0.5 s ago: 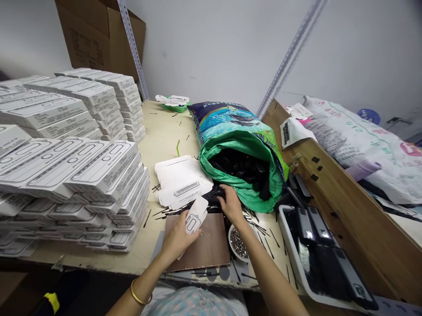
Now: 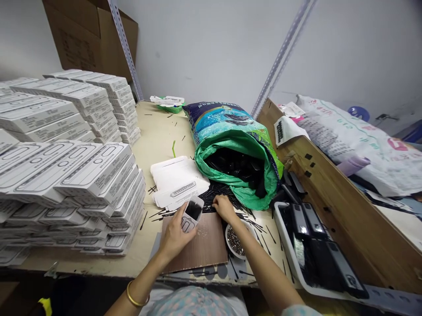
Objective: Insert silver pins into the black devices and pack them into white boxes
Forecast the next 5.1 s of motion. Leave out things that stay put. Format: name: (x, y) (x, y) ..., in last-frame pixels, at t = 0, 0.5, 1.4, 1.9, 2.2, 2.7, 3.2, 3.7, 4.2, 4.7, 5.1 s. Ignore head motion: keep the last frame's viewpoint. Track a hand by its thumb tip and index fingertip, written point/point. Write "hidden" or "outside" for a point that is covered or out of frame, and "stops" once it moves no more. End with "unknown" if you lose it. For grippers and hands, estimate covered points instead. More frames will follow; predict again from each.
white printed box: (191, 218) (197, 212) (194, 218) (193, 221) (25, 146) stops
black device: hidden hidden hidden hidden hidden hidden hidden (219, 181) (209, 205) (203, 213) (203, 213)
left hand: (195, 224)/(188, 203) (200, 220)/(194, 197) (202, 226)/(193, 210) (200, 231)/(193, 212) (140, 187)/(115, 156) (211, 183)/(208, 169) (244, 173)/(242, 172) (218, 189)/(217, 183) (210, 203)/(211, 200) (204, 209)/(204, 206) (204, 209)/(203, 203)
right hand: (215, 201)/(214, 203) (217, 204)/(216, 207) (197, 216)/(192, 214) (199, 228)/(194, 220) (225, 212)/(219, 207) (234, 229)/(232, 231) (234, 230)/(232, 232) (235, 230)/(232, 231) (238, 223)/(235, 224) (227, 222)/(225, 221) (224, 223)/(221, 222)

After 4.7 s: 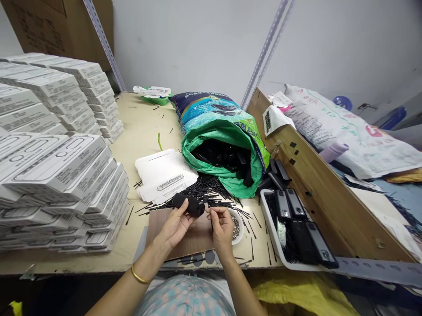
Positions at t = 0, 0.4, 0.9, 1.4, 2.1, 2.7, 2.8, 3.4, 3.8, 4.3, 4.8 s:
white printed box: hidden hidden hidden (164, 184) (172, 209) (184, 231) (178, 234) (176, 246) (176, 248) (164, 220) (178, 216)
black device: (188, 205) (188, 204) (187, 206) (204, 209) hidden hidden hidden (202, 197) (202, 197) (196, 195) (189, 201)
left hand: (189, 201)/(190, 198) (189, 201)/(189, 195) (188, 203)/(188, 199) (201, 213)/(200, 197) (178, 197)/(191, 204) (193, 203)/(184, 190) (191, 202)/(180, 191) (194, 216)/(178, 196) (188, 208)/(176, 197) (178, 216)/(167, 200) (188, 215)/(185, 195)
right hand: (212, 211)/(210, 211) (209, 212)/(207, 211) (207, 215)/(205, 215) (208, 189)/(207, 191) (193, 185)/(199, 185) (198, 192)/(197, 193) (198, 192)/(198, 193) (195, 203)/(195, 208) (196, 208)/(193, 203) (197, 199)/(192, 191) (200, 192)/(196, 187)

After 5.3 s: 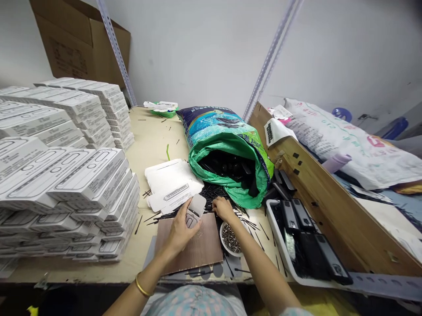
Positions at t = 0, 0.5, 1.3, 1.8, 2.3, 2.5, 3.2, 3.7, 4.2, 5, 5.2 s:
white printed box: (193, 215) (197, 218) (186, 225) (181, 239) (57, 154) stops
black device: hidden hidden hidden hidden hidden hidden hidden hidden (211, 187) (203, 217) (199, 211)
left hand: (200, 220)/(191, 198) (200, 223)/(200, 200) (195, 219)/(179, 197) (187, 230)/(184, 209) (122, 151)/(107, 129) (204, 183)/(205, 176) (223, 168)/(221, 167) (222, 170)/(220, 168) (213, 189)/(215, 191) (206, 215)/(206, 208) (199, 209)/(204, 205)
right hand: (215, 208)/(214, 209) (211, 217)/(211, 221) (191, 213)/(188, 214) (205, 217)/(202, 210) (217, 219)/(214, 222) (230, 228)/(228, 228) (233, 230)/(229, 232) (233, 230)/(230, 232) (233, 221)/(232, 222) (218, 214)/(219, 212) (218, 218)/(218, 216)

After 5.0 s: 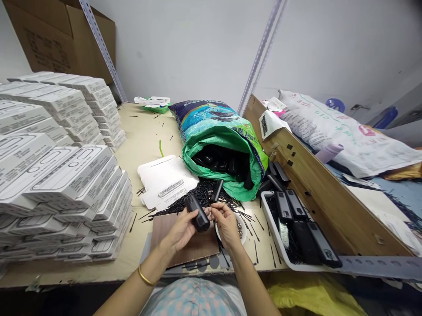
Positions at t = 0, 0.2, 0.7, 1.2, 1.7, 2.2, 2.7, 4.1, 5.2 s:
black device: (197, 212) (193, 207) (190, 207) (189, 209) (184, 209) (185, 215) (183, 209) (194, 222) (193, 242)
small silver pin: (209, 210) (207, 210) (206, 211) (206, 213) (202, 219) (202, 227) (199, 222) hidden hidden
left hand: (200, 210)/(200, 204) (193, 205)/(197, 201) (190, 205)/(193, 197) (190, 206)/(194, 199) (190, 207)/(189, 200) (191, 213)/(189, 211) (188, 208)/(186, 202) (200, 225)/(187, 202) (198, 230)/(197, 213)
right hand: (211, 208)/(212, 206) (211, 213)/(212, 210) (208, 215)/(208, 216) (209, 217)/(207, 218) (204, 220)/(203, 221) (205, 227)/(201, 230) (203, 224)/(200, 226) (208, 215)/(206, 217) (198, 223)/(198, 224)

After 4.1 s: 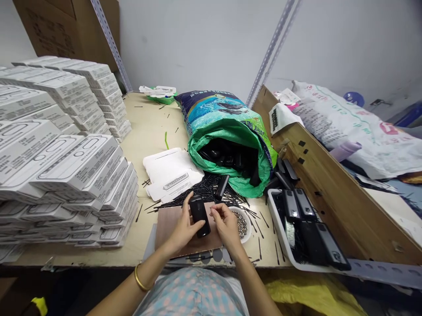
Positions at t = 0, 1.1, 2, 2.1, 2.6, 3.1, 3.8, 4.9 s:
black device: (199, 216) (198, 235) (193, 229) (193, 229) (191, 229) (187, 224) (194, 232) (193, 234)
left hand: (205, 219)/(192, 195) (203, 224)/(201, 207) (202, 220)/(203, 220) (202, 219)/(203, 220) (201, 215)/(200, 216) (191, 211)/(193, 210) (198, 223)/(196, 203) (199, 221)/(197, 205)
right hand: (214, 210)/(211, 211) (203, 217)/(203, 218) (206, 216)/(207, 218) (206, 216)/(206, 218) (206, 213)/(207, 213) (211, 213)/(210, 217) (204, 214)/(209, 217) (202, 214)/(205, 217)

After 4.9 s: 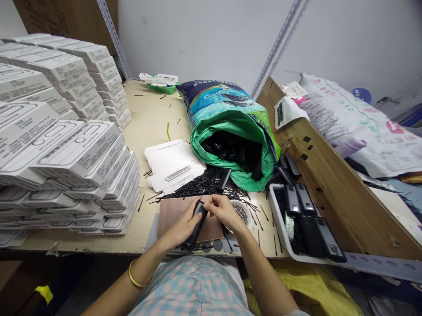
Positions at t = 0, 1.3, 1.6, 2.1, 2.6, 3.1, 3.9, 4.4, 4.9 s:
white printed box: hidden hidden (174, 177) (174, 177) (174, 177) (174, 177) (172, 172) (184, 210) (193, 226)
black device: (194, 225) (193, 226) (195, 222) (197, 222) (190, 211) (188, 199) (202, 200) (213, 200) hidden
left hand: (201, 212)/(199, 197) (198, 211)/(200, 198) (195, 208)/(197, 197) (198, 217)/(198, 197) (192, 189)/(194, 191) (189, 187)/(189, 185) (182, 187)/(180, 173) (194, 190)/(204, 198) (199, 192)/(195, 186)
right hand: (204, 205)/(206, 209) (201, 206)/(203, 209) (210, 200)/(214, 196) (198, 206)/(201, 203) (220, 194)/(217, 202) (228, 210)/(226, 211) (191, 177)/(195, 170) (206, 177)/(212, 178) (203, 187)/(203, 188)

